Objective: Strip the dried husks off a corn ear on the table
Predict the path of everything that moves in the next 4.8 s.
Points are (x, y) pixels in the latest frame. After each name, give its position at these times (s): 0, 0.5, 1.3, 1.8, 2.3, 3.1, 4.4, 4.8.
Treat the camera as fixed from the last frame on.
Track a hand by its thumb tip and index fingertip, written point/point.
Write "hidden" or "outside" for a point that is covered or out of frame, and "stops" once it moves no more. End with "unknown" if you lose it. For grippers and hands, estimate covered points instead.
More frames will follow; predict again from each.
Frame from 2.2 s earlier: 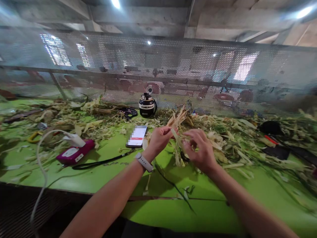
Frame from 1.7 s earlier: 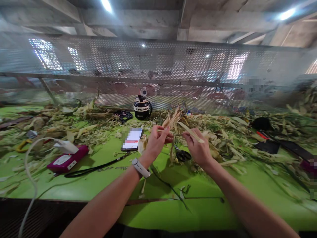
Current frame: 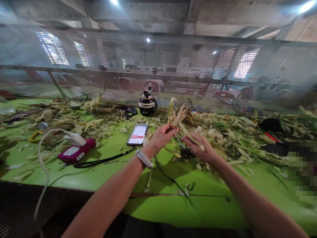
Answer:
pale twisted corn husk strip: (179, 128) (189, 138) (190, 138) (190, 139) (190, 139) (183, 135) (182, 129) (183, 130)
left hand: (180, 130)/(179, 131) (189, 145)/(188, 149) (186, 136)/(189, 146) (184, 138)/(186, 148) (186, 141)/(184, 150) (185, 134)/(181, 140) (180, 131)/(181, 130) (182, 133)/(183, 129)
right hand: (184, 140)/(186, 146) (187, 137)/(183, 135) (194, 132)/(191, 131) (191, 134)/(189, 132) (192, 132)/(191, 132) (191, 130)/(193, 137) (185, 137)/(183, 139) (186, 136)/(186, 137)

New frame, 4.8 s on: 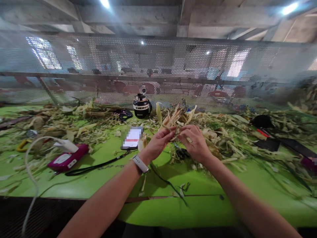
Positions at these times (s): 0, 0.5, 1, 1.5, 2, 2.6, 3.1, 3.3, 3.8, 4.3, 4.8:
pale twisted corn husk strip: (176, 131) (176, 134) (175, 139) (177, 138) (173, 138) (174, 138) (178, 135) stops
left hand: (175, 134)/(176, 130) (174, 134)/(175, 130) (172, 135)/(172, 137) (172, 134)/(175, 134) (174, 134)/(173, 133) (175, 135)/(173, 134) (177, 136)/(177, 135) (179, 139)/(179, 136) (179, 141)/(178, 136) (174, 137)/(172, 134) (178, 142)/(177, 137)
right hand: (179, 136)/(179, 138) (177, 140)/(180, 142) (178, 141)/(178, 144) (180, 140)/(179, 144) (175, 143)/(177, 149) (177, 141)/(178, 146) (181, 134)/(183, 140) (181, 134)/(183, 140) (180, 135)/(180, 138) (179, 138)/(181, 138) (179, 137)/(179, 138)

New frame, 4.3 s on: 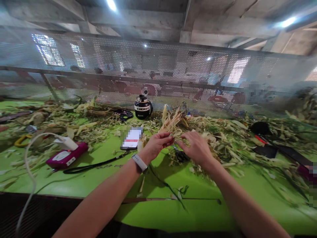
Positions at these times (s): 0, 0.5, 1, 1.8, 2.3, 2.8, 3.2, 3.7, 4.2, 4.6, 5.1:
left hand: (174, 139)/(172, 136) (177, 144)/(177, 139) (179, 144)/(180, 141) (180, 142)/(177, 138) (175, 139)/(173, 135) (173, 137)/(170, 135) (175, 137)/(173, 137) (174, 135)/(170, 137) (169, 132)/(167, 134) (178, 142)/(175, 146) (181, 143)/(176, 145)
right hand: (179, 140)/(181, 141) (179, 140)/(178, 141) (183, 137)/(182, 139) (179, 138)/(177, 142) (179, 138)/(177, 138) (176, 145)/(172, 139) (178, 142)/(172, 140) (176, 140)/(174, 140) (176, 143)/(172, 140) (186, 136)/(184, 134) (183, 136)/(182, 137)

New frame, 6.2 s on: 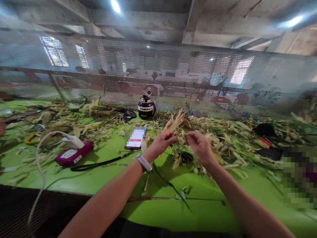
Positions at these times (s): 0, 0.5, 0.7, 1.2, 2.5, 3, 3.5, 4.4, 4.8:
left hand: (180, 139)/(177, 140) (181, 139)/(174, 137) (182, 141)/(176, 138) (181, 142)/(177, 139) (183, 144)/(178, 143) (181, 142)/(176, 141) (181, 142)/(178, 142) (181, 144)/(179, 143) (179, 147)/(178, 148)
right hand: (186, 136)/(185, 138) (183, 140)/(183, 142) (184, 139)/(184, 142) (184, 139)/(184, 133) (184, 138)/(189, 128) (185, 139)/(188, 128) (184, 138)/(186, 136) (184, 140)/(184, 142) (185, 144)/(181, 142)

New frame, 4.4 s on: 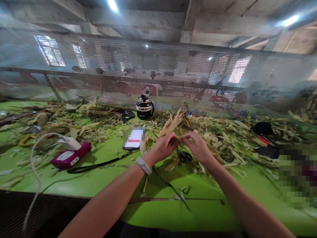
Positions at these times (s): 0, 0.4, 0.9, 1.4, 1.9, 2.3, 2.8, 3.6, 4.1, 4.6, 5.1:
pale twisted corn husk strip: (180, 141) (181, 144) (180, 148) (184, 149) (185, 150) (187, 153) (180, 142) (178, 139) (175, 137) (175, 139) (172, 144)
left hand: (180, 144)/(177, 143) (178, 147)/(177, 148) (179, 151)/(179, 153) (186, 153)/(185, 149) (188, 155)/(187, 155) (189, 157)/(187, 159) (182, 142)/(177, 146) (179, 138)/(175, 138) (176, 136)/(175, 137) (180, 137)/(181, 136) (176, 133)/(176, 135)
right hand: (183, 139)/(183, 142) (184, 143)/(179, 142) (182, 144)/(182, 146) (192, 130)/(191, 132) (187, 134)/(188, 138) (187, 133)/(186, 136) (184, 136)/(186, 142) (180, 141)/(184, 148) (185, 138)/(184, 137) (174, 145)/(176, 149) (170, 154)/(174, 158)

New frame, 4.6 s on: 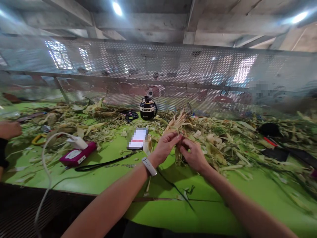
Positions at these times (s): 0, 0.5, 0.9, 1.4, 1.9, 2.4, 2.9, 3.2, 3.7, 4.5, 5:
pale twisted corn husk strip: (178, 140) (175, 145) (176, 139) (184, 143) (186, 146) (189, 151) (190, 150) (190, 145) (185, 142) (177, 141) (178, 144)
left hand: (183, 138)/(184, 137) (179, 134)/(179, 135) (176, 131)/(174, 135) (186, 140)/(183, 148) (189, 142)/(183, 151) (193, 152)/(184, 161) (193, 150)/(189, 159) (191, 145)/(186, 153) (185, 139)/(183, 144) (182, 135)/(182, 134) (180, 135)/(179, 134)
right hand: (177, 146)/(179, 150) (173, 154)/(177, 159) (177, 154)/(176, 160) (187, 134)/(192, 146) (185, 136)/(191, 148) (184, 141)/(182, 142) (188, 135)/(185, 140) (190, 132)/(193, 144) (187, 141)/(192, 155) (181, 147)/(187, 154) (177, 151)/(181, 158)

